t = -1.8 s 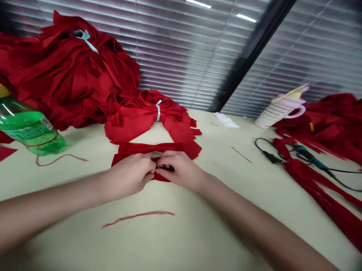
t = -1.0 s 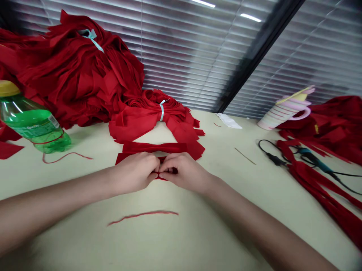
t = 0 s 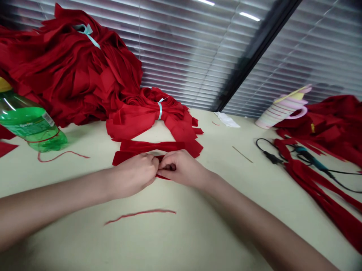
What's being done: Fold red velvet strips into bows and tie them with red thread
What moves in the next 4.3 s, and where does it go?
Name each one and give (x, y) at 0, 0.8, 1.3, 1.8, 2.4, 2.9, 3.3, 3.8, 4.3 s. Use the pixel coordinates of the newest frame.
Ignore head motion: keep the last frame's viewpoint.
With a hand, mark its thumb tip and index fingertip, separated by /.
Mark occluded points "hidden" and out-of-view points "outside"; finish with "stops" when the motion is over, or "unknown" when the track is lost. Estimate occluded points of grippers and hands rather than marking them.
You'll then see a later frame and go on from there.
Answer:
left hand: (153, 172)/(154, 174) (156, 171)/(157, 174) (156, 171)/(157, 176) (157, 171)/(158, 177) (157, 170)/(158, 176) (156, 172)/(158, 175) (155, 173)/(152, 178) (151, 171)/(151, 179) (151, 174)/(149, 183)

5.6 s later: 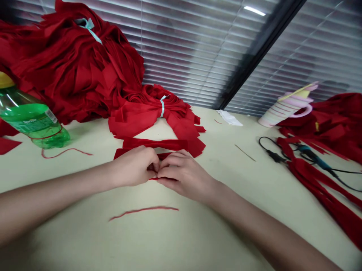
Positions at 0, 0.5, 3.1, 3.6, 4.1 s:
red velvet bow strip: (157, 173) (154, 171) (181, 165) (176, 175) (172, 152)
left hand: (154, 174)/(156, 180) (156, 173)/(156, 181) (179, 176)/(175, 184) (175, 189)/(168, 194) (177, 148)/(175, 158)
right hand: (158, 178)/(159, 181) (161, 174)/(160, 174) (191, 161)/(189, 147) (224, 136)/(223, 144) (167, 178)/(165, 178)

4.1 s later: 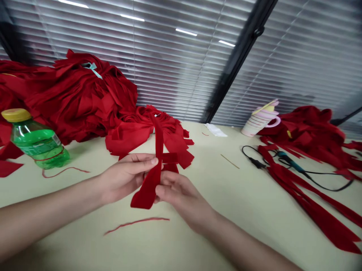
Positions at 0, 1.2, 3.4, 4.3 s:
red velvet bow strip: (158, 164) hidden (162, 178) (161, 178)
red thread: (137, 221) (137, 221) (163, 182) (161, 180)
right hand: (153, 186)/(153, 187) (131, 229)/(129, 214) (159, 186)/(170, 188) (158, 181)/(166, 185)

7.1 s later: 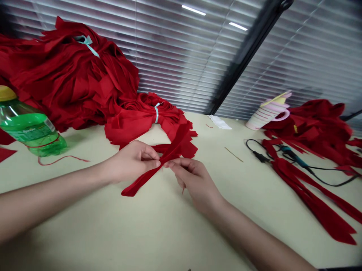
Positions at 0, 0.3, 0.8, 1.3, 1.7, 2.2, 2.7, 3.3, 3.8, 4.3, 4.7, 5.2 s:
red velvet bow strip: (162, 160) (161, 157) (176, 200) (162, 176) (163, 159) (164, 158) (160, 193) (164, 170) (164, 160) (162, 199) (157, 178) (162, 164)
red thread: (170, 169) (172, 158) (169, 161) (165, 164) (162, 167) (167, 166) (160, 188) (164, 176) (168, 167) (162, 191) (162, 182) (162, 171)
left hand: (164, 164)/(162, 168) (167, 157)/(163, 158) (174, 202)/(173, 208) (151, 176)/(153, 183) (159, 163)/(158, 168) (165, 159)/(165, 159) (155, 187)/(150, 202) (168, 169)/(166, 172) (165, 159)/(164, 158) (164, 195)/(162, 200) (156, 175)/(154, 183) (164, 165)/(162, 167)
right hand: (170, 163)/(168, 171) (176, 169)/(183, 176) (174, 185)/(181, 188) (169, 188)/(164, 191) (170, 177)/(164, 175) (176, 171)/(170, 178) (165, 184)/(164, 192) (174, 175)/(165, 175) (174, 173)/(167, 173) (166, 188)/(170, 197) (171, 181)/(166, 188) (173, 180)/(165, 181)

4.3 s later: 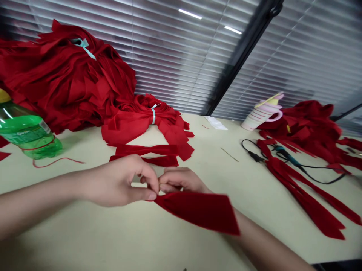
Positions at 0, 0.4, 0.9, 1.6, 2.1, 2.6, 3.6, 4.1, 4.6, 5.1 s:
red velvet bow strip: (157, 199) (154, 179) (158, 165) (156, 187) (160, 156) (161, 162) (163, 172) (161, 171) (158, 164) (158, 170)
red thread: (158, 191) (158, 182) (158, 171) (158, 170) (158, 169) (158, 167) hidden hidden hidden hidden
left hand: (159, 195)/(157, 200) (152, 175)/(151, 183) (160, 165)/(157, 167) (149, 181)/(144, 194) (159, 161)/(159, 161) (159, 163)/(162, 164) (167, 173)/(170, 179) (164, 171)/(167, 179) (160, 165)/(159, 177) (162, 173)/(159, 183)
right hand: (161, 188)/(165, 197) (166, 182)/(162, 189) (168, 180)/(161, 181) (162, 184)/(161, 193) (169, 185)/(159, 181) (157, 172)/(158, 174) (164, 177)/(165, 168) (163, 177)/(162, 171) (160, 172)/(166, 171) (157, 179)/(173, 178)

